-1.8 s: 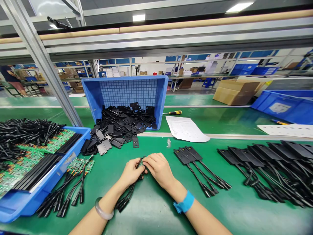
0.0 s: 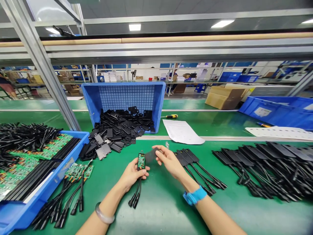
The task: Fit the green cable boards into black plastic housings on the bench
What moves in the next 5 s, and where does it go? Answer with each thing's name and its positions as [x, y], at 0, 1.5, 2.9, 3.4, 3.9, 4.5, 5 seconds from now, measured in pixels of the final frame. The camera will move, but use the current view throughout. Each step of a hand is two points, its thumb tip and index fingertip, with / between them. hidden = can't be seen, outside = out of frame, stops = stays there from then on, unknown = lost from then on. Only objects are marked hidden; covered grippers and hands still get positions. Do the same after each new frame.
black plastic housing cover: [151, 157] [172, 156] hidden hidden [174, 161] stops
green circuit board with black cables: [88, 172] [88, 172] hidden hidden hidden [139, 163] [137, 166]
left hand: [150, 170]/[146, 161] [154, 175]/[148, 157] [105, 166]/[106, 158] [126, 161]/[125, 155] [143, 172]/[136, 158] [144, 167]/[140, 156] [140, 160]/[138, 159]
right hand: [156, 150]/[153, 150] [170, 160]/[167, 152] unknown

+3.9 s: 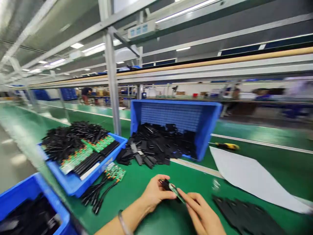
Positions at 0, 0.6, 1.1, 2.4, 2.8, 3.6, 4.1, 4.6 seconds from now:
green circuit board with black cables: hidden [174, 188] [171, 190] [168, 187] [175, 198] [175, 199] [175, 201] [171, 191]
black plastic housing base: [167, 185] [172, 187] [172, 189] [170, 185] [176, 197] [175, 198] [175, 199] [172, 190]
left hand: [179, 200]/[170, 180] [181, 195]/[176, 180] [176, 184]/[173, 182] [175, 183]/[171, 180] [185, 204]/[184, 205] [181, 208]/[184, 209] [180, 210]/[184, 211] [181, 193]/[178, 190]

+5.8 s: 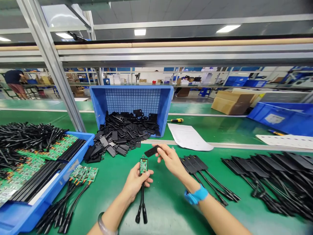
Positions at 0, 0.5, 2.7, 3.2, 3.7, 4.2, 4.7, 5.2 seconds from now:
black plastic housing cover: [152, 151] [153, 173] hidden hidden hidden [177, 169] stops
green circuit board with black cables: [92, 174] [92, 174] [118, 169] [133, 167] [149, 164] [144, 170] [142, 173] [141, 173]
black plastic housing base: [144, 166] [151, 175] hidden hidden hidden hidden hidden hidden
left hand: [153, 171]/[148, 164] [162, 188]/[157, 171] [113, 194]/[116, 179] [121, 158]/[122, 161] [146, 177]/[141, 164] [146, 176]/[144, 162] [146, 168]/[144, 165] [146, 169]/[143, 165]
right hand: [156, 148]/[153, 147] [155, 167]/[157, 167] unknown

